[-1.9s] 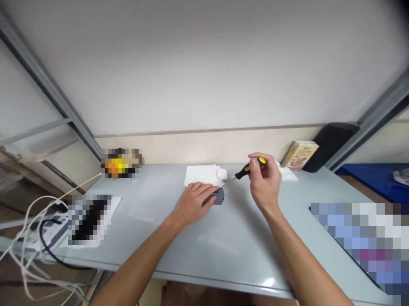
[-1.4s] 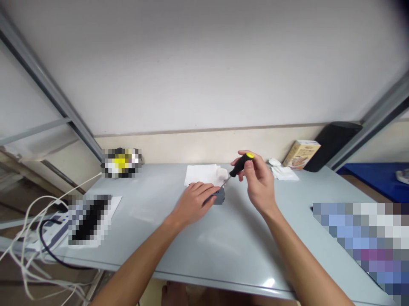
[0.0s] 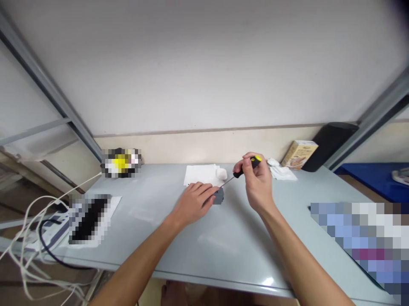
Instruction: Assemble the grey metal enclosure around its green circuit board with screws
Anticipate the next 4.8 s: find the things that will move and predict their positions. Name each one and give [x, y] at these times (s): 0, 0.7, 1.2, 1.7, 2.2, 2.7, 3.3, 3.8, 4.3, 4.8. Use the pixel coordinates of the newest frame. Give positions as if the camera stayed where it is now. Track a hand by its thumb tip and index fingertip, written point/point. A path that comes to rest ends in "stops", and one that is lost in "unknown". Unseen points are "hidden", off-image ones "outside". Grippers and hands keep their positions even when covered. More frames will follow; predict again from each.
black and yellow screwdriver: [240, 172] [242, 169] [247, 168] [229, 164] [227, 166] [212, 174] [209, 178] [209, 177] stops
left hand: [214, 197]/[220, 190] [213, 196]/[219, 189] [212, 197]/[220, 189] [211, 196]/[221, 188] [208, 195]/[218, 185] [177, 177]/[183, 175] [186, 185]/[189, 183] [187, 185]/[190, 184] [186, 183]/[188, 184] [182, 179]/[185, 185]
right hand: [245, 158]/[244, 158] [253, 155]/[249, 159] [263, 152]/[256, 160] [242, 159]/[237, 161] [239, 160]/[234, 163] [220, 170]/[217, 170] [218, 172]/[214, 172] [219, 171]/[215, 172] [220, 170]/[217, 171] [223, 168]/[217, 170]

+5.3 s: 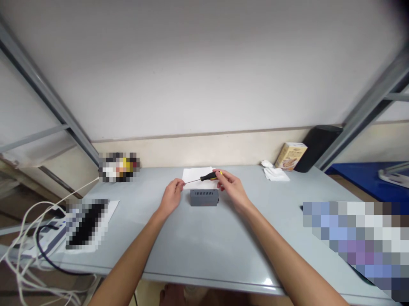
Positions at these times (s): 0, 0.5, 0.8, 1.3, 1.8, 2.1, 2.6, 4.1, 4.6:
black and yellow screwdriver: [206, 178] [206, 177] [214, 173] [216, 177] [215, 177] [214, 176] [215, 174] [231, 175] [230, 175]
left hand: [181, 182]/[183, 187] [182, 183]/[185, 186] [178, 178]/[182, 178] [189, 187]/[191, 190] [191, 189]/[193, 191] [192, 188]/[194, 191] [192, 189]/[195, 192] [195, 199]/[195, 189] [197, 197]/[193, 192]
right hand: [216, 172]/[212, 172] [217, 171]/[212, 171] [227, 164]/[221, 167] [230, 164]/[224, 167] [227, 166]/[222, 167] [225, 168]/[220, 162] [229, 165]/[224, 161] [238, 166]/[237, 172] [239, 165]/[238, 172]

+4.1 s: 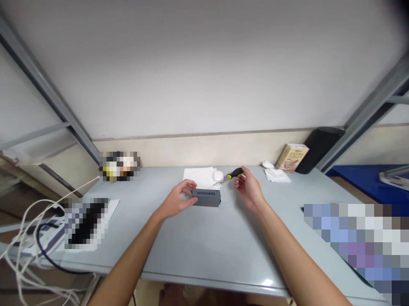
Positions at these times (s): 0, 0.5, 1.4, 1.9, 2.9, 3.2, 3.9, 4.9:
black and yellow screwdriver: [232, 175] [232, 176] [232, 176] [231, 176] [218, 195] [217, 195] [217, 195] [205, 199]
left hand: [197, 199]/[196, 189] [199, 197]/[195, 192] [197, 193]/[196, 189] [195, 189]/[194, 187] stops
right hand: [240, 166]/[238, 172] [241, 165]/[239, 172] [240, 166]/[239, 172] [240, 165]/[240, 171] [220, 188]/[217, 186] [219, 188]/[217, 186] [220, 187]/[218, 185] [206, 199]/[205, 193]

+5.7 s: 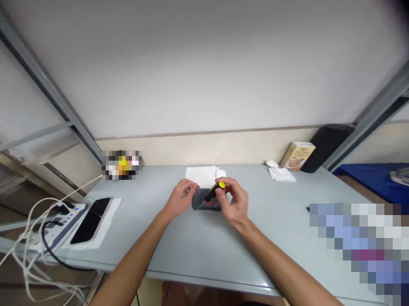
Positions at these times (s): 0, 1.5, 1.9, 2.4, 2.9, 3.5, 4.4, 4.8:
black and yellow screwdriver: [211, 195] [229, 184] [229, 185] [223, 192] [222, 195] [223, 198] [228, 194] [232, 183]
left hand: [196, 186]/[199, 190] [189, 186]/[191, 185] [189, 186]/[191, 186] [189, 185]/[192, 183] [188, 183]/[192, 181] [201, 195]/[207, 191] [205, 203]/[211, 199] [209, 203]/[210, 206]
right hand: [217, 188]/[216, 183] [235, 174]/[232, 172] [235, 175]/[232, 173] [227, 182]/[223, 180] [224, 189]/[220, 186] [222, 195]/[219, 191] [232, 185]/[229, 182] [246, 173]/[244, 172]

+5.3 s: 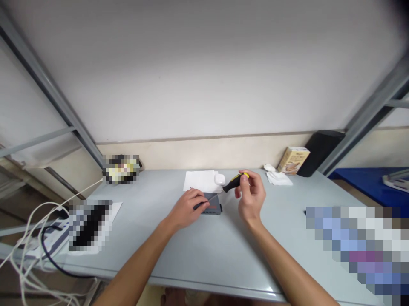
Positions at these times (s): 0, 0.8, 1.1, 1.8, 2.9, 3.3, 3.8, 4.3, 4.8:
grey metal enclosure: [209, 204] [206, 204] [206, 204] [206, 204] [207, 203] [206, 208] [207, 212] [206, 213] [198, 212]
left hand: [207, 203]/[210, 207] [188, 187]/[191, 185] [187, 188]/[190, 186] [187, 185]/[189, 182] [203, 202]/[204, 196] [201, 203]/[207, 197] [201, 198]/[205, 196] [204, 201]/[209, 199] [200, 197]/[207, 199]
right hand: [243, 176]/[240, 175] [246, 174]/[243, 173] [245, 174]/[242, 174] [244, 173]/[241, 173] [248, 171]/[245, 172] [249, 170]/[246, 171] [250, 169]/[247, 170] [245, 170]/[242, 172] [235, 172]/[233, 175]

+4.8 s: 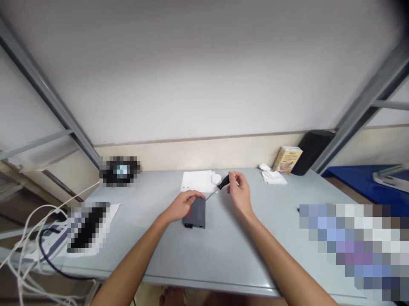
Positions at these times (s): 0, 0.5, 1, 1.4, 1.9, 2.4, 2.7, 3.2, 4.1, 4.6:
left hand: [197, 197]/[204, 199] [195, 197]/[202, 200] [198, 196]/[203, 199] [198, 196]/[203, 199] [197, 196]/[203, 199] [197, 197]/[203, 199] [197, 196]/[203, 199] [197, 196]/[203, 199] [204, 201]/[206, 203] [204, 200]/[204, 203]

